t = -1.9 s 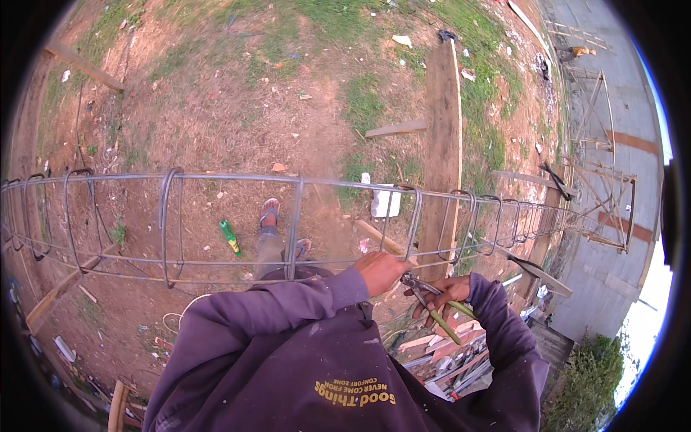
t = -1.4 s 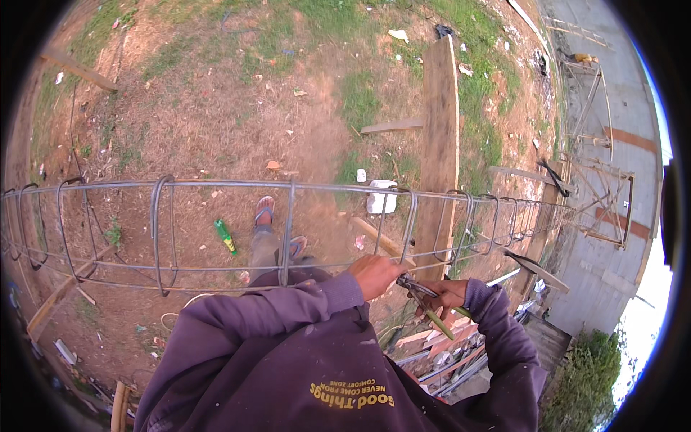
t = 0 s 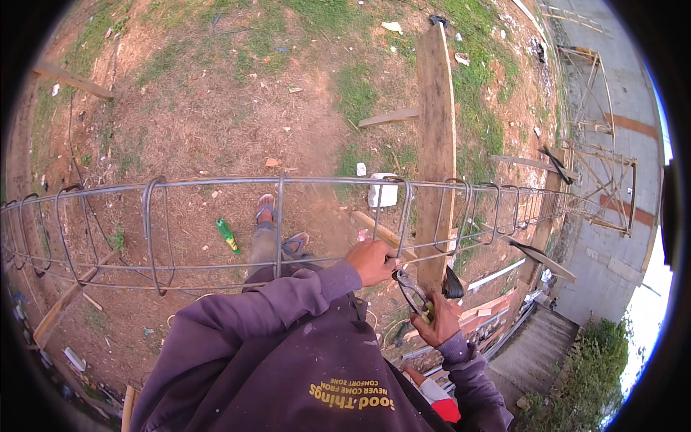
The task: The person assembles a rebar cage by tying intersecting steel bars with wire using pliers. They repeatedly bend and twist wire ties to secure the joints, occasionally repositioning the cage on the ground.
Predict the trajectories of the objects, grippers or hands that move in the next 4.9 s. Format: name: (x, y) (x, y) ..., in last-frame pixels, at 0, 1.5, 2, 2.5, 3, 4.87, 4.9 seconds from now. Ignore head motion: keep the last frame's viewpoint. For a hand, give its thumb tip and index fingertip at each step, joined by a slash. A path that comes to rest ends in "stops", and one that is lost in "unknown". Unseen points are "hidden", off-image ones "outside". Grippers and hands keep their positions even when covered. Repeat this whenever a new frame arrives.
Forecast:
pliers with yellow-green handles: (413, 295) (426, 294) (422, 293) (410, 298) (414, 304) (407, 309) (407, 309)
left hand: (396, 262)/(390, 262) (391, 270)/(388, 266) (392, 271)/(391, 266) (397, 263)/(385, 267) (393, 264)/(386, 265) (387, 268)/(376, 269) (386, 269)/(376, 269)
right hand: (414, 315)/(427, 297) (436, 309)/(423, 304) (426, 320)/(436, 298) (411, 309)/(411, 322) (413, 331)/(420, 321) (399, 344)/(407, 336) (399, 345)/(406, 336)

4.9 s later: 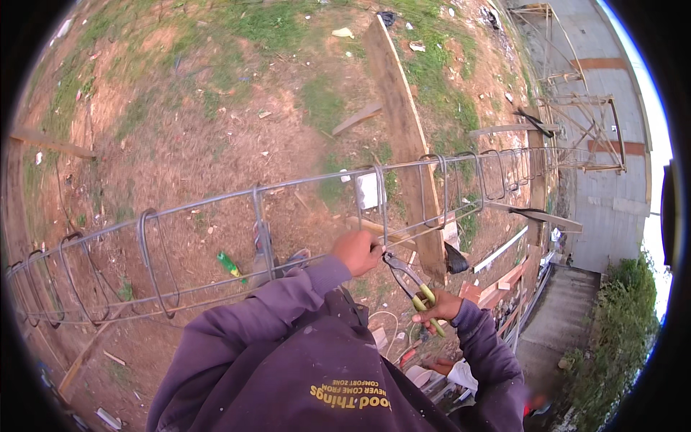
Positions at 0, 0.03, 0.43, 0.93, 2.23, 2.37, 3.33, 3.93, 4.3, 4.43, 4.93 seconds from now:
pliers with yellow-green handles: (411, 285) (412, 285) (417, 266) (415, 277) (432, 265) (416, 249) (401, 246) (408, 215) stops
thin tie wire: hidden hidden hidden hidden hidden hidden hidden hidden (345, 296) (333, 306) (292, 264)
left hand: (382, 250)/(372, 253) (381, 250)/(371, 254) (382, 243)/(373, 246) (380, 244)/(374, 246) (388, 260)/(371, 256) (380, 259)/(365, 255) (307, 288)/(302, 287) (329, 300)/(330, 285) (333, 305)/(332, 278) (313, 316)/(313, 291) (221, 241)/(214, 219)
right hand: (412, 322)/(419, 313) (412, 323)/(419, 313) (435, 288)/(443, 264) (419, 304)/(428, 287) (439, 276)/(433, 269) (428, 270)/(425, 262) (416, 270)/(415, 265) (407, 258)/(421, 241) (348, 301)/(338, 299) (342, 309)/(334, 309) (294, 273)/(294, 267)

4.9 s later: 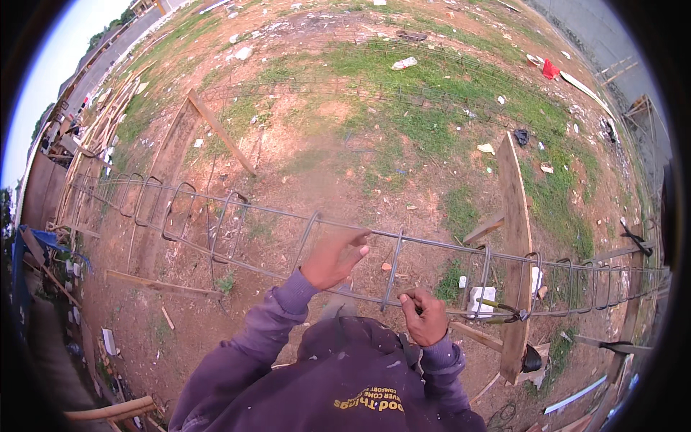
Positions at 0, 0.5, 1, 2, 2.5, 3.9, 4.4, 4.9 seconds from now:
thin tie wire: (404, 296) hidden hidden (410, 229) (415, 226) (393, 232) (411, 226) (409, 230)
left hand: (367, 253)/(367, 240) (389, 241)/(386, 236) (396, 228)/(393, 231) (407, 232)/(405, 229) (405, 229)/(402, 228) (402, 240)/(400, 232) (409, 225)/(407, 221) (411, 230)/(412, 228)
right hand: (403, 301)/(404, 300) (380, 289)/(385, 296) (388, 264)/(393, 269) (412, 239)/(414, 234) (426, 232)/(428, 230) (403, 239)/(406, 239) (422, 230)/(425, 230) (474, 244)/(483, 253)

